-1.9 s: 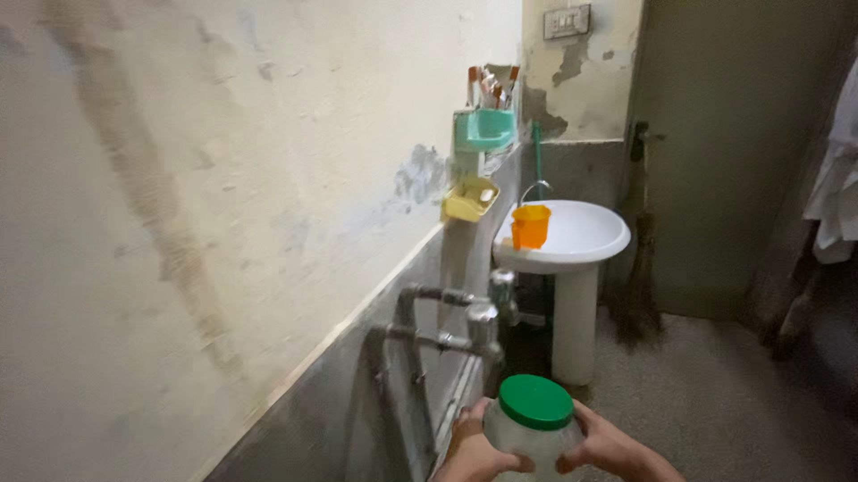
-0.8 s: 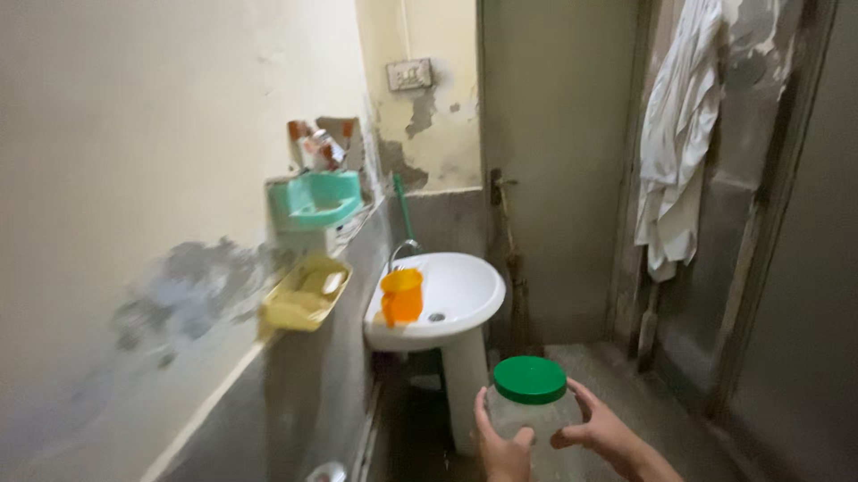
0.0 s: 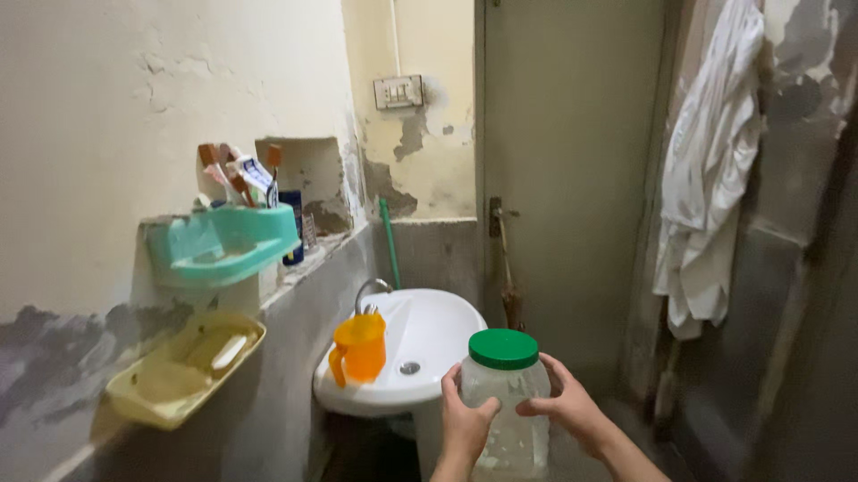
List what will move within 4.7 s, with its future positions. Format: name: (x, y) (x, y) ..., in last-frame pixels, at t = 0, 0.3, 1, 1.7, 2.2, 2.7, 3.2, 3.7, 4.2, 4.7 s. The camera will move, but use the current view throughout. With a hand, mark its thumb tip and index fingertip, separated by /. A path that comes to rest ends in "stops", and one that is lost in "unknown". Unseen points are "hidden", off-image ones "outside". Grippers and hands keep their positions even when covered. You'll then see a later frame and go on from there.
clear plastic jar with green lid: (507, 408) (488, 336) (471, 273) (480, 245) (462, 240) (433, 225) (425, 225) (410, 220) (385, 209) (367, 195)
left hand: (494, 399)/(458, 365) (479, 324)/(449, 298) (463, 260)/(439, 243) (473, 237)/(448, 224) (456, 229)/(433, 218) (427, 216)/(406, 207) (420, 213)/(396, 206) (406, 209)/(391, 213) (386, 213)/(371, 209) (377, 217)/(360, 201)
right hand: (520, 402)/(537, 358) (497, 326)/(522, 298) (479, 262)/(498, 245) (490, 235)/(490, 222) (470, 228)/(473, 222) (446, 220)/(444, 209) (438, 218)/(424, 213) (413, 221)/(411, 208) (390, 210)/(392, 197) (368, 204)/(378, 188)

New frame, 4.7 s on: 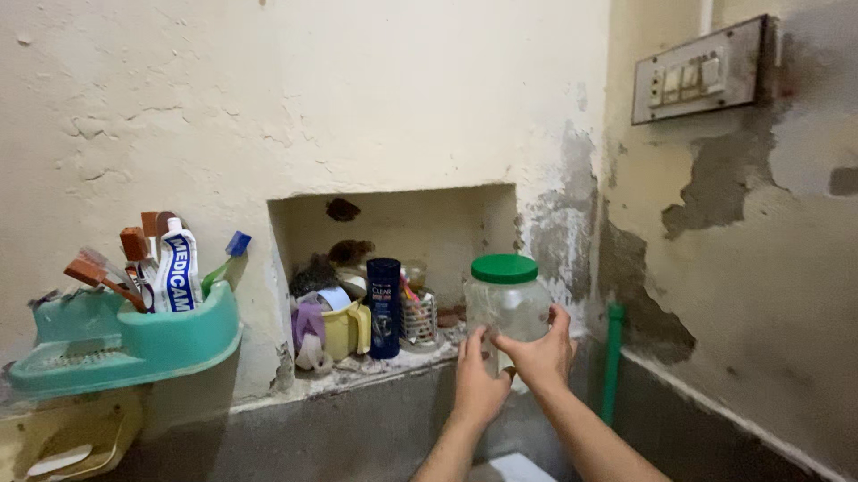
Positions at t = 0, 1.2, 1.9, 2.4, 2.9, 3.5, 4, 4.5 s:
clear plastic jar with green lid: (507, 317) (483, 283) (459, 280) (465, 287) (461, 277) (457, 270) (455, 275) (453, 279)
left hand: (508, 370)/(483, 325) (483, 359)/(473, 323) (468, 354)/(445, 312) (475, 339)/(439, 313) (474, 320)/(435, 299) (460, 336)/(451, 303) (453, 352)/(451, 316) (449, 376)/(445, 341)
right hand: (496, 337)/(556, 305) (467, 298)/(513, 273) (454, 306)/(476, 284) (460, 319)/(488, 289) (455, 309)/(481, 280) (459, 326)/(458, 295) (459, 332)/(458, 307) (453, 362)/(452, 338)

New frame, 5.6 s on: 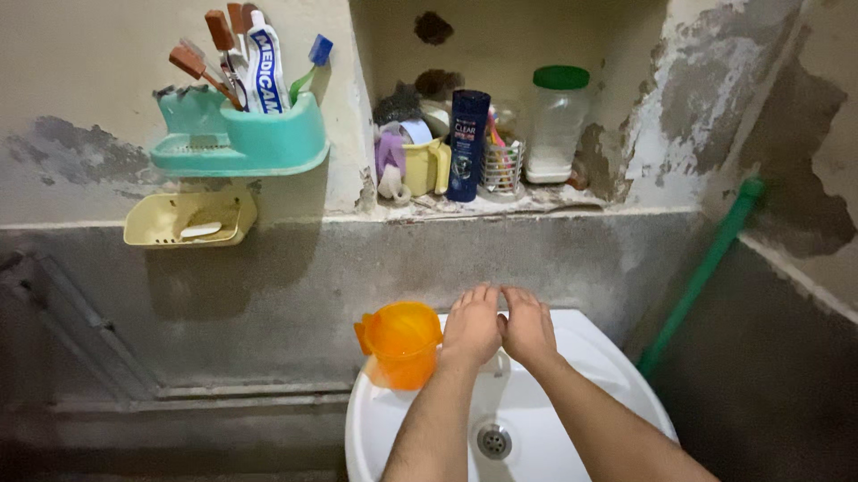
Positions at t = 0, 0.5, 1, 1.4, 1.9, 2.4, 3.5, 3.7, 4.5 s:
left hand: (498, 319)/(493, 287) (491, 367)/(472, 328) (491, 349)/(490, 357) (469, 352)/(487, 364) (461, 350)/(478, 366) (463, 342)/(479, 358) (462, 342)/(479, 357) (463, 345)/(479, 357) (477, 354)/(486, 354)
right hand: (501, 317)/(505, 287) (503, 358)/(502, 331) (514, 357)/(510, 337) (510, 338)/(509, 327) (505, 324)/(512, 327) (503, 315)/(508, 331) (496, 331)/(498, 322) (498, 337)/(498, 329) (484, 358)/(475, 365)

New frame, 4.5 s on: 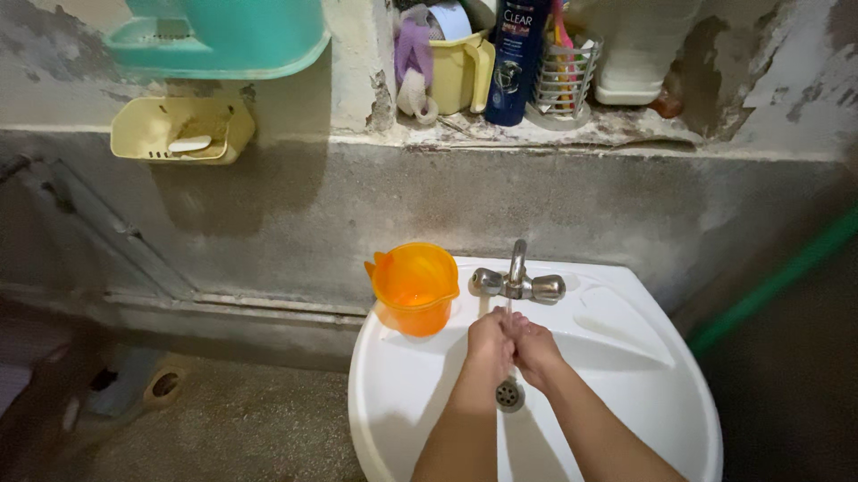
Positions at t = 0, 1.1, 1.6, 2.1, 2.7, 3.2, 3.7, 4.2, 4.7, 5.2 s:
left hand: (503, 311)/(514, 313) (514, 314)/(514, 316) (510, 326)/(509, 319) (514, 334)/(514, 333) (512, 326)/(512, 330) (515, 318)/(524, 320) (499, 315)/(503, 327) (496, 322)/(501, 323) (493, 305)/(500, 306) (494, 300)/(514, 311)
right hand: (511, 317)/(500, 322) (527, 296)/(506, 311) (513, 295)/(501, 309) (496, 299)/(491, 320) (512, 321)/(508, 320) (511, 328)/(502, 320) (509, 309)/(504, 314) (505, 319)/(506, 328) (493, 302)/(486, 308) (502, 326)/(501, 315)

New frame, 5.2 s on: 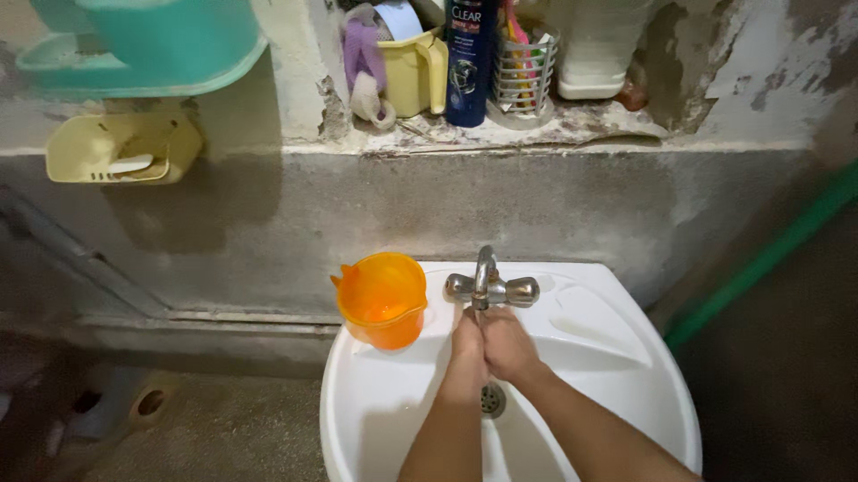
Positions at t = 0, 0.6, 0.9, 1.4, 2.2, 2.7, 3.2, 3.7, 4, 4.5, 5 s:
left hand: (469, 305)/(491, 315) (462, 301)/(465, 318) (459, 311)/(452, 323) (483, 313)/(490, 317) (473, 341)/(475, 334) (476, 353)/(481, 331) (484, 347)/(490, 343) (513, 375)/(516, 365) (537, 406)/(550, 383) (645, 469)/(642, 452) outside
right hand: (475, 335)/(474, 323) (460, 334)/(466, 326) (463, 328)/(459, 322) (490, 292)/(492, 299) (512, 279)/(515, 289) (515, 271)/(517, 286) (513, 341)/(521, 347) (531, 376)/(527, 373) (549, 413)/(556, 390) outside/(664, 481) outside

